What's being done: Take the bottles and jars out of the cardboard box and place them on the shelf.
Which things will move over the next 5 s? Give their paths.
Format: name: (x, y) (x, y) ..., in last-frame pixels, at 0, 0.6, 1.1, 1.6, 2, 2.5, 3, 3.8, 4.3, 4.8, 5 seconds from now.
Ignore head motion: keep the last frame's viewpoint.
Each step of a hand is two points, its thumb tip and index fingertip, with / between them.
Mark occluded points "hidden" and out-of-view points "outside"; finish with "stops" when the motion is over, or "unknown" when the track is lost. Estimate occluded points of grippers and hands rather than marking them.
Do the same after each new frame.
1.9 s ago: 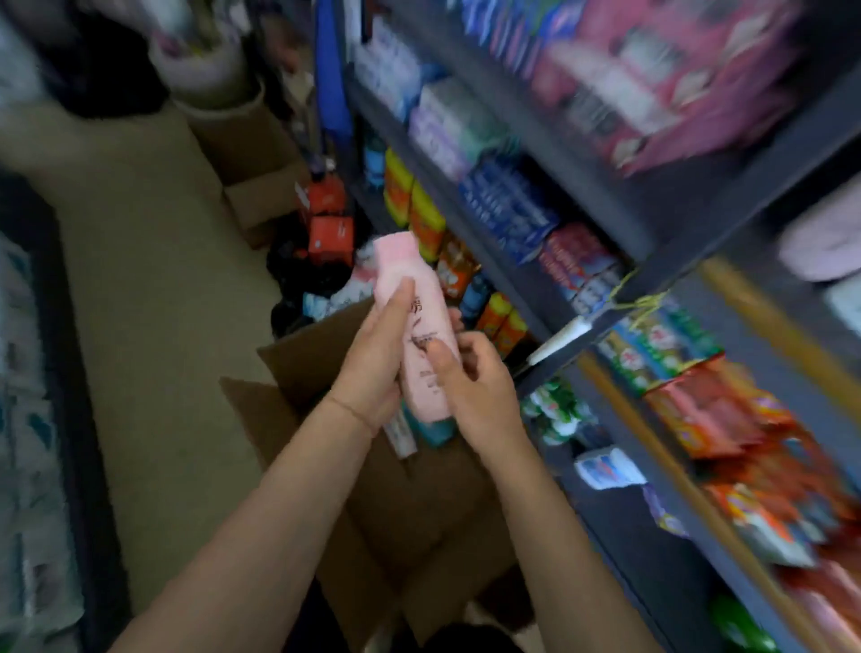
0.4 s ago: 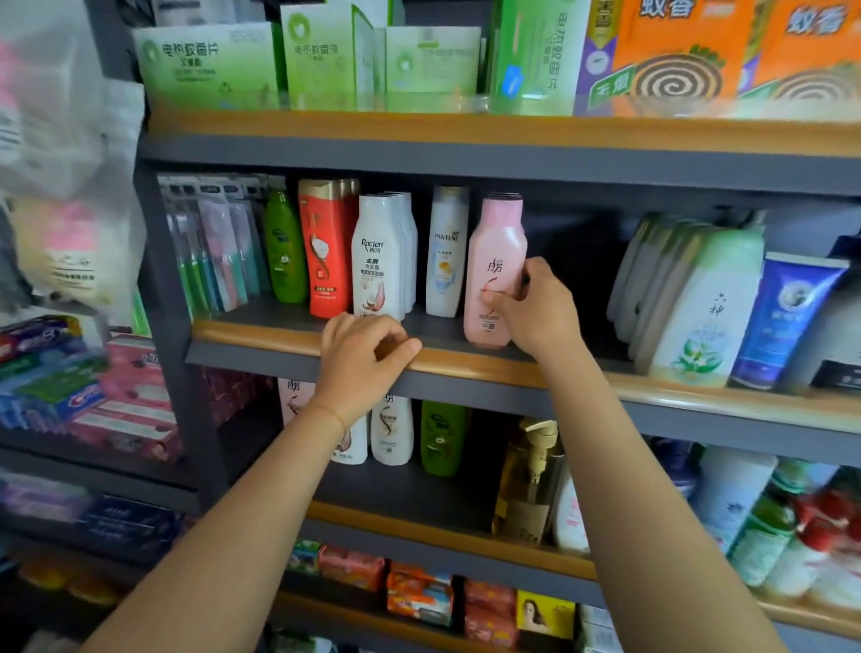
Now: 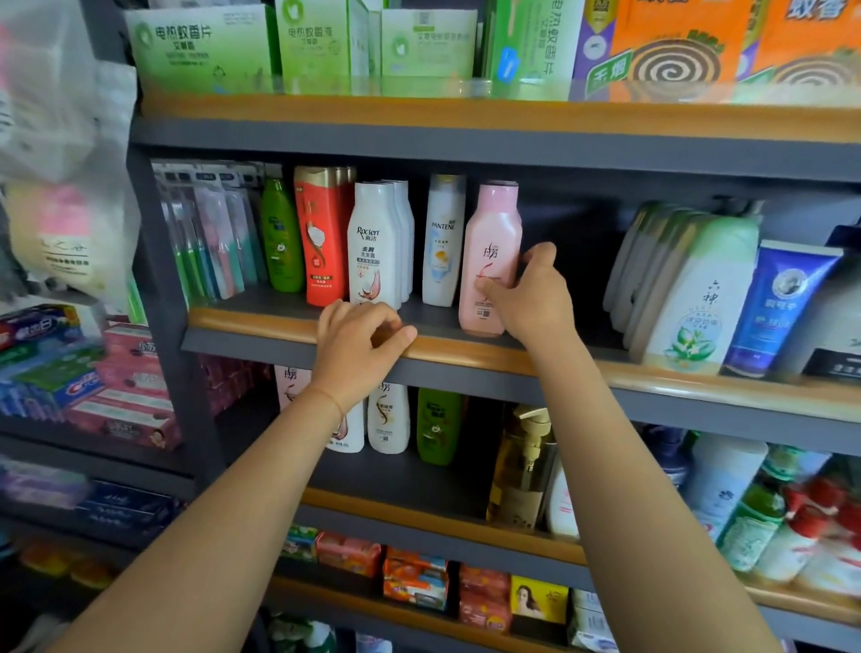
white and gold Pantene bottle: outside outside outside outside outside outside (296, 518) (405, 248) (432, 250) stops
left hand: (410, 322)/(399, 332) (147, 571)/(159, 559) outside outside outside outside/(15, 606) (264, 433)/(311, 452) (339, 307)/(351, 272) (374, 329)/(383, 327) stops
right hand: (478, 281)/(525, 262) (190, 529)/(195, 546) outside outside outside outside (256, 541)/(260, 513) (363, 285)/(394, 244) (408, 274)/(441, 246) (417, 262)/(446, 235) (416, 262)/(441, 240)

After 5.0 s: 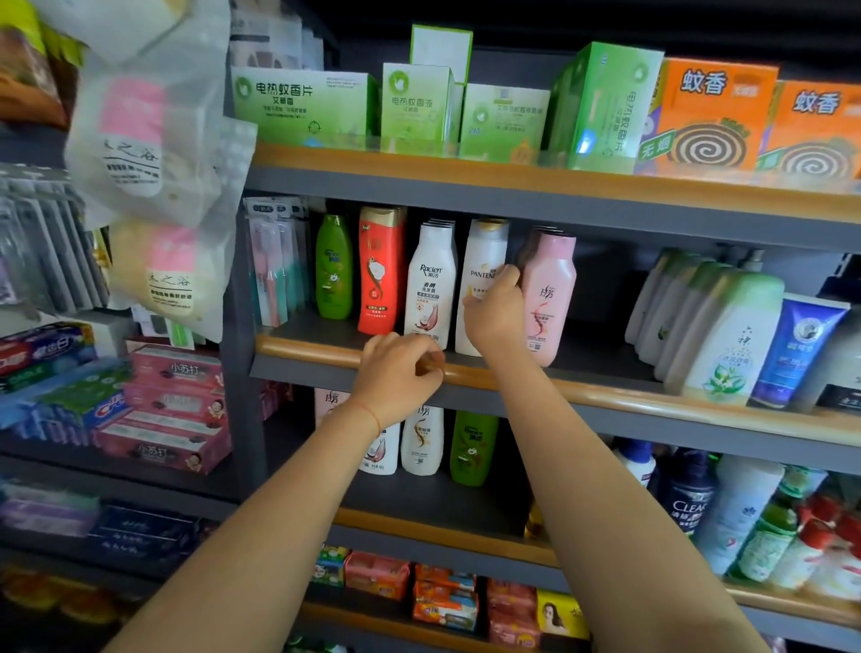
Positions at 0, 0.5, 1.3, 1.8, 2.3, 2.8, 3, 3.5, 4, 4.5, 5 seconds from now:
teal shampoo bottle: outside outside outside outside outside (148, 639) (290, 526) (338, 440) (439, 454) (473, 454) (474, 450)
left hand: (438, 362)/(445, 358) (376, 355)/(384, 325) outside outside outside (124, 597)/(152, 586) (258, 497)/(277, 490) (276, 432)/(238, 422) (426, 453)/(423, 440) (471, 447)/(458, 432) (467, 444)/(466, 434)
right hand: (473, 297)/(495, 278) (460, 310)/(470, 295) outside outside outside outside (267, 584)/(279, 522) (322, 469)/(344, 427) (424, 483)/(440, 449) (467, 474)/(493, 447) (464, 473)/(492, 449)

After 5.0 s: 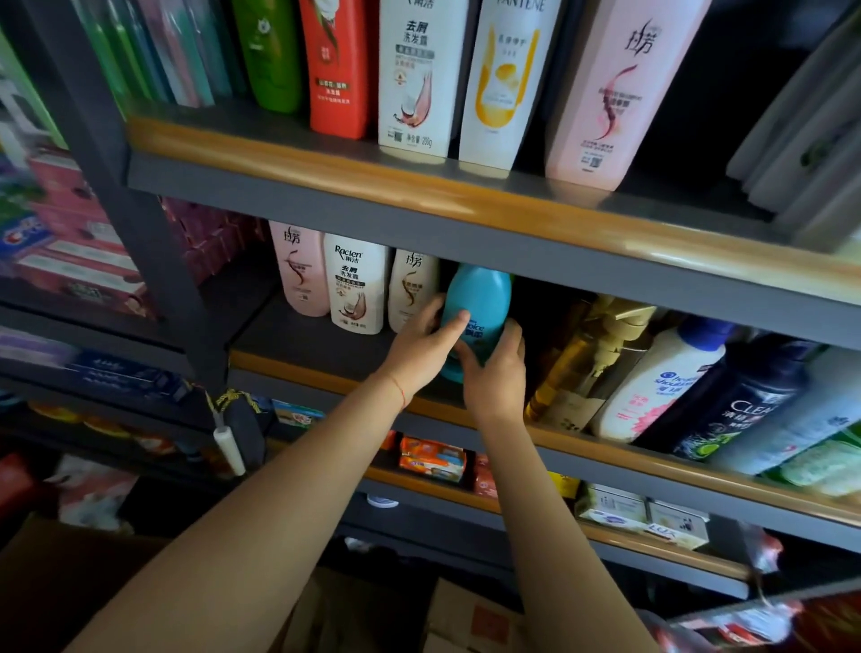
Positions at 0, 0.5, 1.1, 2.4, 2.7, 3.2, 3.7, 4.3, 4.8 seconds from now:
teal shampoo bottle: (475, 316) (467, 333) stops
green shampoo bottle: (90, 647) (90, 647) (90, 647) outside (70, 618) (142, 326) (165, 67) outside (246, 16)
left hand: (466, 309)/(467, 295) (198, 449)/(212, 444) outside outside outside (19, 313)/(148, 336) (90, 111)/(129, 115) (180, 146)/(182, 96) (175, 167)/(181, 89)
right hand: (459, 343)/(500, 316) (247, 451)/(241, 466) outside (59, 626)/outside (33, 561)/outside (91, 401)/(87, 339) (108, 76)/(130, 72) outside (218, 17)/(281, 21)

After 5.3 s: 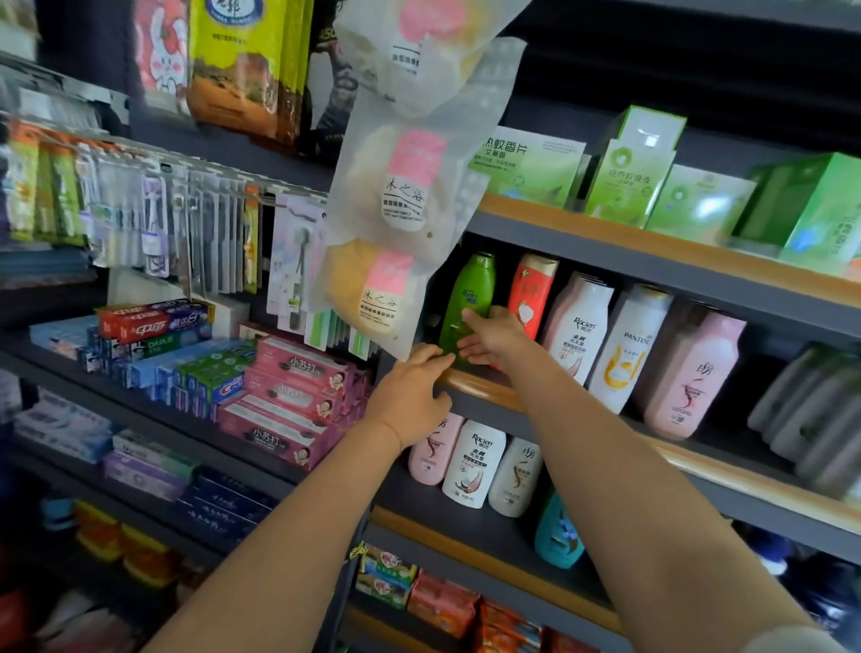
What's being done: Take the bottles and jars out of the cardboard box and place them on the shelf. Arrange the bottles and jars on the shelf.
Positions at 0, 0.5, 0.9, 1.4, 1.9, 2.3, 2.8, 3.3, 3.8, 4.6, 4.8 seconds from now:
pink shampoo bottle: (696, 376) (696, 376) (696, 376) (700, 377) (679, 376) (678, 374) (671, 373) (673, 374) (683, 382) (747, 403) (746, 403)
left hand: (443, 391)/(451, 349) (443, 397)/(448, 350) (600, 397)/(614, 388) (745, 369)/(688, 347) (716, 333)/(703, 356) (727, 325)/(706, 343) (733, 328)/(691, 341) (733, 325)/(685, 330) (747, 333)/(707, 338) (786, 374)/(772, 367) (794, 390)/(770, 366)
right hand: (463, 310)/(478, 314) (537, 356)/(529, 360) (703, 388)/(689, 388) (755, 370)/(755, 361) (725, 341)/(727, 351) (743, 321)/(711, 335) (724, 320)/(672, 331) (731, 321)/(670, 332) (747, 325)/(688, 334) (810, 363)/(779, 359) (802, 384)/(769, 379)

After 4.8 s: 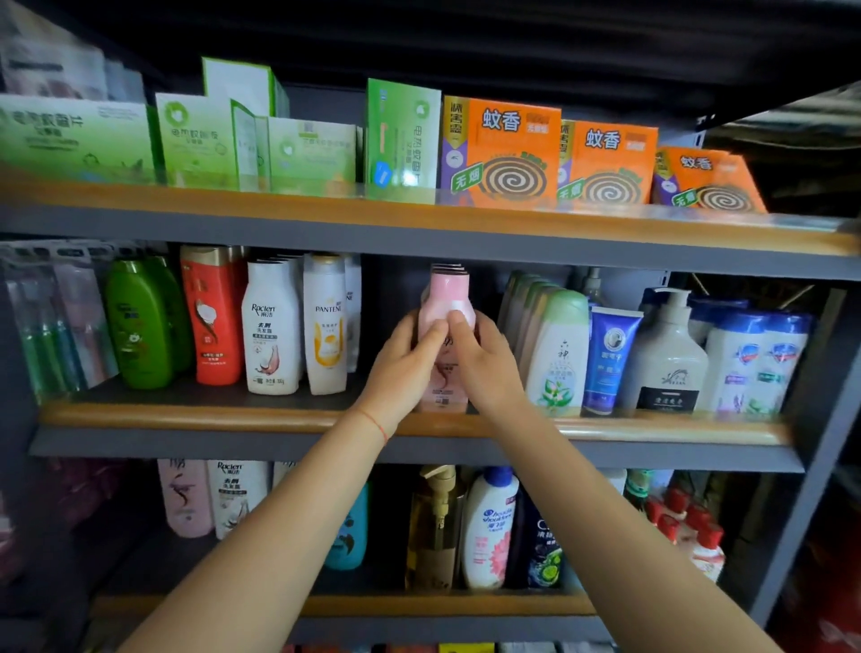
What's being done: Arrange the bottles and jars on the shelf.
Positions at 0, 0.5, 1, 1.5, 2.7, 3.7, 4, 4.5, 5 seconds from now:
pink shampoo bottle: (445, 343) (386, 336) (361, 331) (357, 339) (357, 339) (358, 333) (360, 339) (434, 339) (447, 341)
pink shampoo bottle: hidden (440, 324) (440, 324) (445, 332) (504, 342) stops
left hand: (442, 321)/(436, 303) (374, 318)/(373, 292) (369, 335)/(356, 306) (445, 271)/(417, 293) (513, 295)/(494, 316) (387, 326)/(355, 317) (394, 315)/(371, 309) (461, 304)/(434, 313) (469, 297)/(443, 307)
right hand: (452, 312)/(446, 315) (392, 329)/(394, 334) (449, 314)/(439, 312) (463, 292)/(472, 301) (523, 370)/(530, 330) (370, 367)/(385, 305) (375, 361)/(390, 309) (451, 393)/(458, 340) (462, 404)/(463, 347)

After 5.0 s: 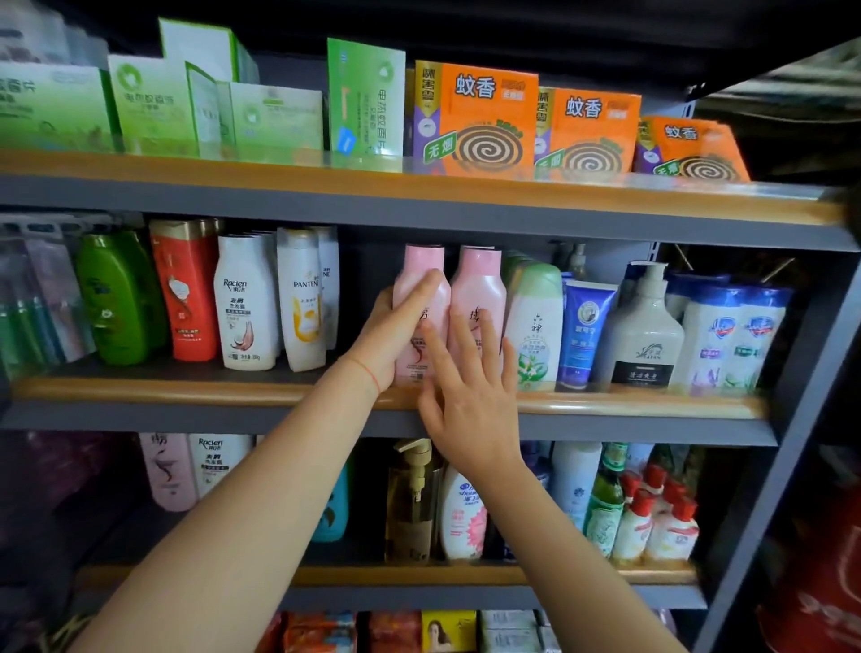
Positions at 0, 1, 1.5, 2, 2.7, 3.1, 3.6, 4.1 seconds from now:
white and gold Pantene bottle: (301, 299) (301, 290) (313, 294) (321, 296) (332, 305) (350, 307) (366, 303) (347, 298)
left hand: (439, 269)/(418, 282) (297, 275)/(309, 289) (315, 249)/(305, 275) (317, 261)/(344, 299) (351, 270)/(358, 297) (375, 279)/(365, 286) (387, 273)/(378, 284) (223, 294)/(223, 285)
right hand: (433, 378)/(434, 321) (301, 300)/(317, 301) (305, 307)/(349, 286) (311, 268)/(335, 281) (325, 309)/(351, 307) (366, 359)/(376, 326) (381, 382)/(382, 331) (262, 337)/(271, 297)

